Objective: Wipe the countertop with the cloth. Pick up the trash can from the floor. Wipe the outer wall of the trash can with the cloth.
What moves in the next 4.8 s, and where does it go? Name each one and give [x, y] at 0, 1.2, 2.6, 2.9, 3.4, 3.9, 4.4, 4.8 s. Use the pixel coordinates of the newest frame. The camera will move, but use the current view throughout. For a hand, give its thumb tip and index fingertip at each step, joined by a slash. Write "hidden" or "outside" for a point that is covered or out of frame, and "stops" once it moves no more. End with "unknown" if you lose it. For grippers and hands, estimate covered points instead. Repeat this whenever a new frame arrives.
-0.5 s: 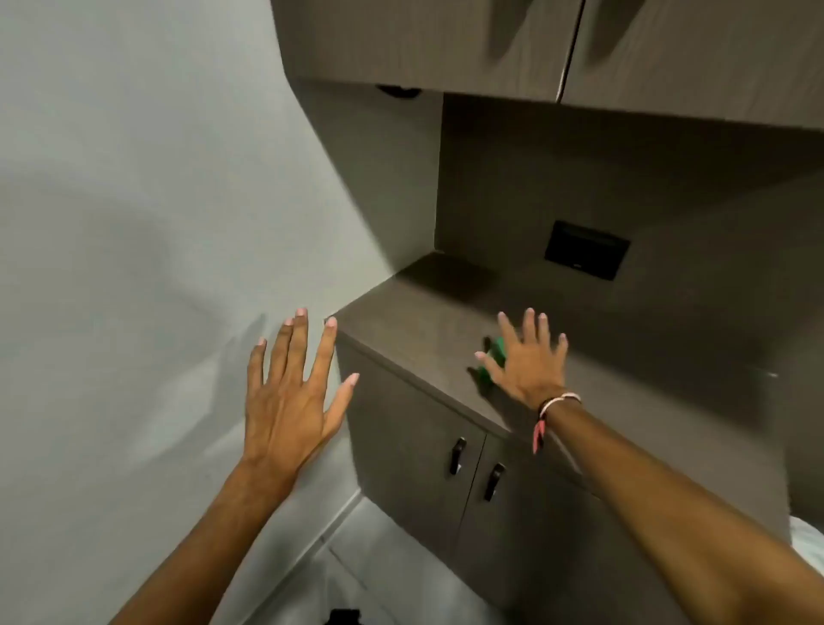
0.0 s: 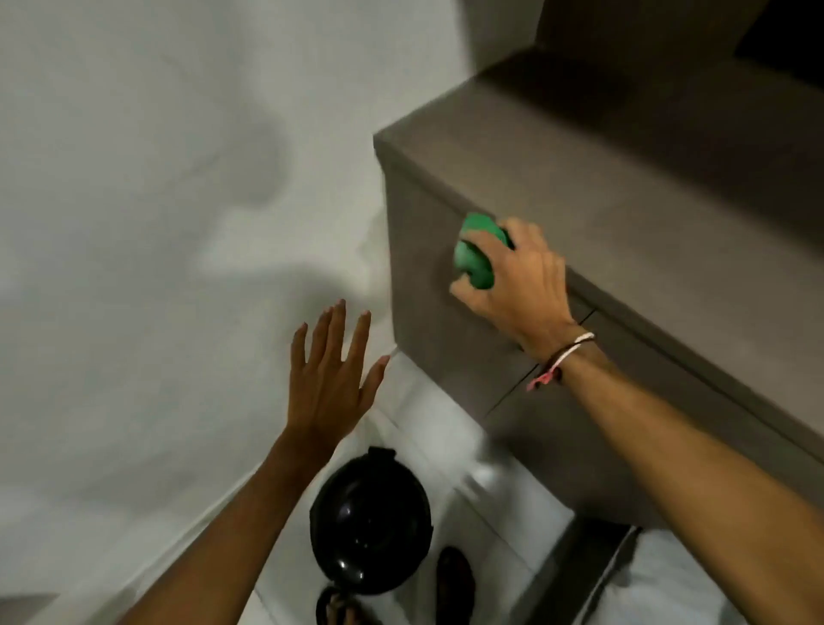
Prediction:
green cloth: [479, 250] [367, 505] [373, 546] [365, 541] [350, 532] [368, 542] [349, 576] [353, 570]
black pedal trash can: [371, 521] [342, 570] [335, 584] [341, 588] [340, 591] [336, 591] [347, 607] [355, 620]
left hand: [382, 354]/[359, 318] [326, 566]/[317, 536] [283, 581]/[287, 576] [286, 586]/[290, 583] [298, 582]/[304, 576] [326, 577]/[324, 553] [321, 593]/[301, 576] [348, 602]/[321, 579]
right hand: [455, 281]/[469, 242] [360, 506]/[365, 496] [369, 543]/[369, 528] [389, 544]/[384, 554] [348, 536]/[348, 521] [365, 554]/[358, 531] [344, 595]/[335, 575] [350, 585]/[337, 569]

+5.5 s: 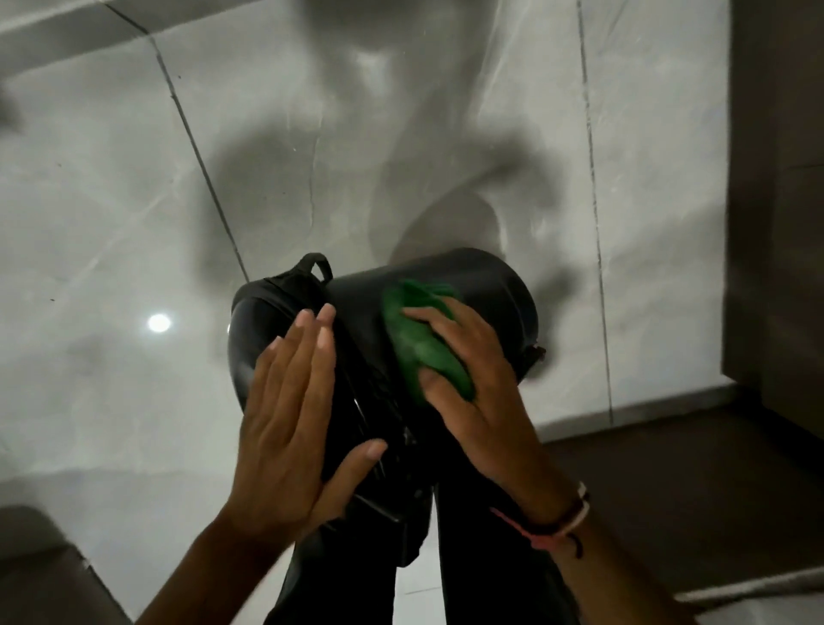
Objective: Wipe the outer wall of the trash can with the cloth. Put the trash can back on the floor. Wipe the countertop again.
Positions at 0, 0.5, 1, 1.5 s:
green cloth: [425, 339] [612, 278] outside hidden
black pedal trash can: [380, 367] [402, 338] [524, 200] hidden
left hand: [380, 424]/[333, 321] [487, 311]/[408, 264] outside unknown
right hand: [420, 369]/[408, 314] [625, 280]/[614, 261] outside unknown

